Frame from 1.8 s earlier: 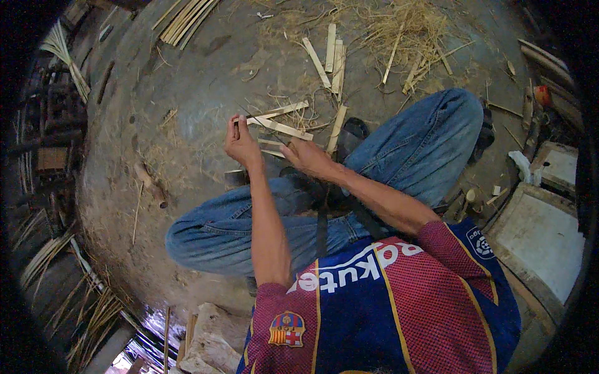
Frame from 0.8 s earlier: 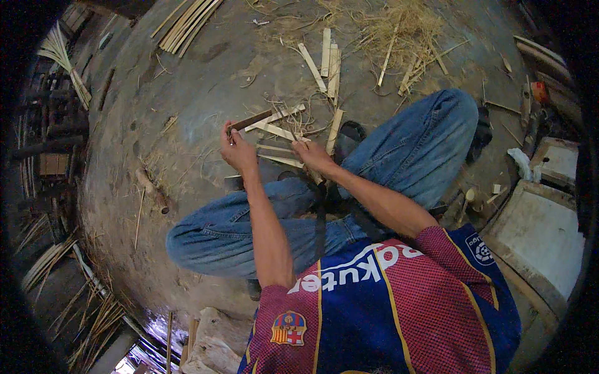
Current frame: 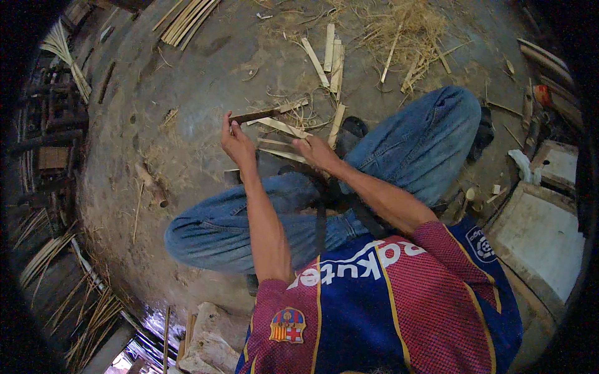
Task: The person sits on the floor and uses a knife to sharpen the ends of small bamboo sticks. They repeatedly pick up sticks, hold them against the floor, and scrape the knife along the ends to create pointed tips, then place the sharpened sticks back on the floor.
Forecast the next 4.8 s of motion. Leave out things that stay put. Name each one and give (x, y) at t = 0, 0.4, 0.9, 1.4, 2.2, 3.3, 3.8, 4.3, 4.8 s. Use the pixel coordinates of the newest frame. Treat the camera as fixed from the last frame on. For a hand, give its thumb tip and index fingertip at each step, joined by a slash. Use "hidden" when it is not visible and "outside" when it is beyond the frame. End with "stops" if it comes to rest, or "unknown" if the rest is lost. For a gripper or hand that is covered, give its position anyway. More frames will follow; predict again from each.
knife with wooden handle: (299, 138) (305, 137) (298, 120) (287, 121) (310, 112) (335, 139) (340, 98) (321, 121) (303, 131)
short flat bamboo strip: (254, 117) (254, 119) (265, 147) (266, 143) (279, 154) stops
short flat bamboo strip: (286, 108) (286, 108) (286, 108) (286, 108) (286, 108) (277, 101) (256, 86) (272, 102) (272, 100)
short flat bamboo strip: (284, 128) (284, 128) (284, 128) (284, 128) (280, 129) (290, 140) stops
left hand: (234, 122)/(230, 112) (232, 125)/(224, 114) (222, 128)/(225, 120) (229, 126)/(231, 118) (290, 132)/(284, 122) (267, 129)/(259, 125) (242, 98)/(239, 94) (239, 113)/(235, 105) (238, 109)/(231, 107)
right hand: (297, 143)/(304, 148) (301, 139)/(311, 147) (292, 136)/(296, 142) (289, 149)/(296, 144) (308, 130)/(320, 125) (327, 147)/(339, 149) (336, 110)/(343, 117) (316, 124)/(326, 124) (302, 138)/(311, 139)

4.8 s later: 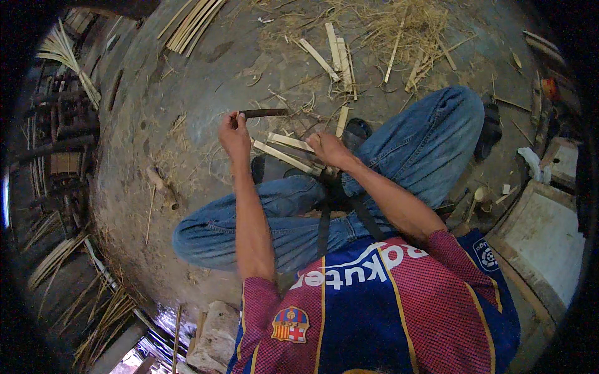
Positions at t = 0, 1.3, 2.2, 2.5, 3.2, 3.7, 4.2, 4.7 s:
knife with wooden handle: (307, 134) (305, 135) (296, 139) (278, 138) (287, 135) (304, 136) (306, 108) (299, 104)
short flat bamboo strip: (262, 113) (239, 128) (275, 107) (273, 108) (244, 122) (247, 122) (252, 130) (241, 109)
left hand: (242, 115)/(236, 113) (243, 117)/(240, 116) (248, 112)/(244, 117) (240, 112)/(240, 119) (240, 114)/(240, 121) (241, 114)/(240, 120) (230, 111)/(225, 106) (279, 116)/(285, 111)
right hand: (306, 141)/(315, 141) (306, 142)/(314, 145) (301, 146)/(304, 152) (290, 147)/(295, 151) (304, 142)/(311, 143) (307, 145)/(314, 145) (303, 126)/(315, 123) (299, 125)/(311, 118)

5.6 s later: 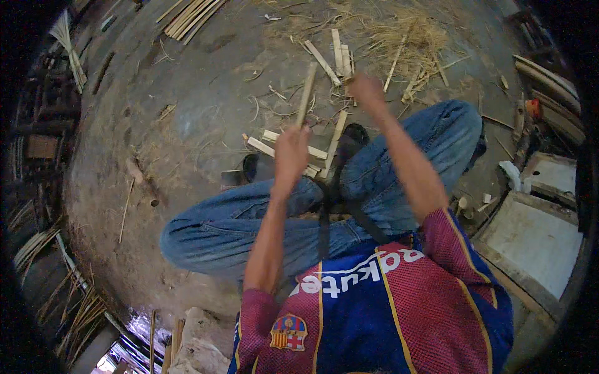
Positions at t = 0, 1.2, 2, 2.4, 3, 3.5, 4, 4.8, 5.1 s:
knife with wooden handle: (350, 82) (306, 115) (326, 101) (302, 109) (295, 121) (293, 112) (350, 88) (292, 104) (284, 110)
short flat bamboo strip: (305, 98) (296, 105) (288, 111) (294, 102) (294, 108) (284, 103) (303, 115) (239, 124) (244, 121)
left hand: (308, 130)/(308, 132) (298, 132)/(296, 140) (293, 122)/(304, 127) (298, 124)/(307, 131) (297, 130)/(298, 137) (289, 124)/(298, 133) (304, 133)/(310, 145) (254, 125)/(255, 115) (252, 124)/(258, 114)
right hand: (347, 87)/(355, 86) (329, 122)/(327, 112) (317, 108)/(326, 108) (324, 119)/(322, 108) (315, 125)/(315, 112) (313, 120)/(316, 115) (342, 98)/(353, 99) (287, 123)/(292, 131) (283, 134)/(286, 133)

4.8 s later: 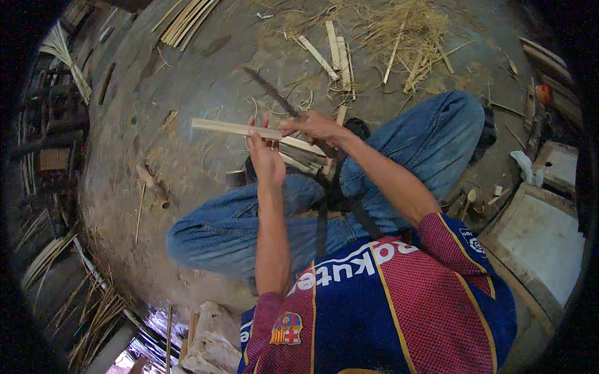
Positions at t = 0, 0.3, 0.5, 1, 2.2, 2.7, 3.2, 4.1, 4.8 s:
knife with wooden handle: (288, 107) (282, 113) (290, 115) (300, 140) (301, 131) (266, 136) (277, 140) (298, 139) (300, 141)
short flat bamboo strip: (238, 129) (243, 126) (251, 130) (238, 133) (297, 115) stops
short flat bamboo strip: (299, 144) (299, 144) (299, 144) (299, 144) (259, 126) (267, 125) (266, 125) (266, 128) (262, 128)
left hand: (251, 131)/(253, 120) (249, 130)/(256, 118) (214, 122)/(220, 115) (198, 130)/(206, 125) (228, 131)/(232, 126) (243, 128)/(249, 137) (244, 127)/(250, 133) (242, 128)/(249, 133) (234, 128)/(243, 138)
right hand: (284, 126)/(291, 133) (281, 137)/(285, 135) (290, 138)/(297, 140) (312, 146)/(316, 144) (297, 135)/(308, 132) (280, 152)/(287, 153) (288, 155)/(297, 159) (303, 154)/(306, 159) (303, 147)/(310, 161)

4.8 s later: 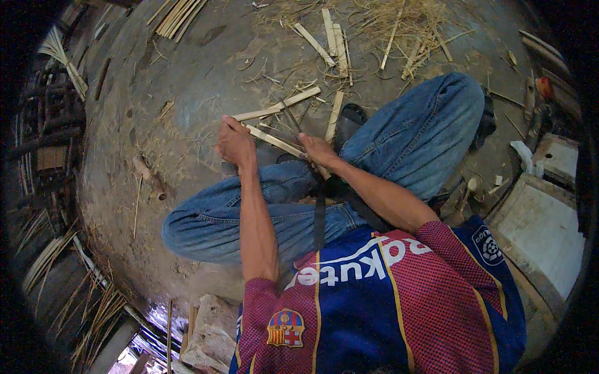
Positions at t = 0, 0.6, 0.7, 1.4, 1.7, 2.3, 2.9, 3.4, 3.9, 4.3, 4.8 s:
knife with wooden handle: (296, 128) (271, 133) (263, 132) (290, 130) (281, 136) (294, 131) (263, 132) (269, 130) (296, 130) (281, 131) (292, 134)
left hand: (228, 116)/(238, 126) (231, 118)/(242, 127) (231, 118)/(243, 128) (230, 116)/(241, 126) (227, 121)/(241, 128) (224, 117)/(229, 121) (235, 114)/(235, 113) (235, 114)/(233, 113) (234, 111)/(233, 111) (236, 110)/(233, 111) (230, 113)/(229, 112)
right hand: (299, 134)/(307, 148) (284, 144)/(291, 152) (280, 147)/(287, 155) (296, 143)/(302, 152) (293, 148)/(300, 151) (299, 141)/(302, 154) (273, 153)/(280, 149) (286, 153)/(291, 146) (297, 146)/(305, 146) (289, 151)/(293, 144) (301, 144)/(310, 144)

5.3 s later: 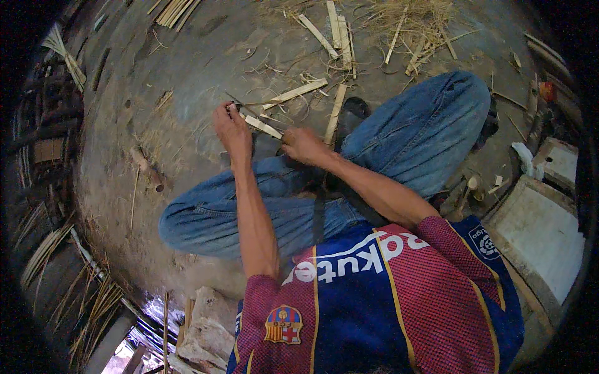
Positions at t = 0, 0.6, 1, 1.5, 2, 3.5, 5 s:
knife with wooden handle: (270, 125) (287, 127) (274, 123) (284, 121) (294, 116) (314, 80) (308, 93)
short flat bamboo strip: (256, 104) (256, 101) (258, 100) (257, 103) (255, 99) (277, 108) (256, 102)
left hand: (233, 108)/(232, 106) (230, 103)/(229, 103) (232, 102)/(233, 104) (233, 105)/(235, 109) (235, 100)/(237, 103) (291, 109)/(294, 104) (222, 103)/(223, 99)
right hand: (282, 147)/(289, 142) (299, 141)/(307, 134) (289, 145)/(290, 141) (297, 143)/(300, 137) (303, 136)/(310, 132) (315, 88)/(322, 82) (301, 111)/(313, 118)

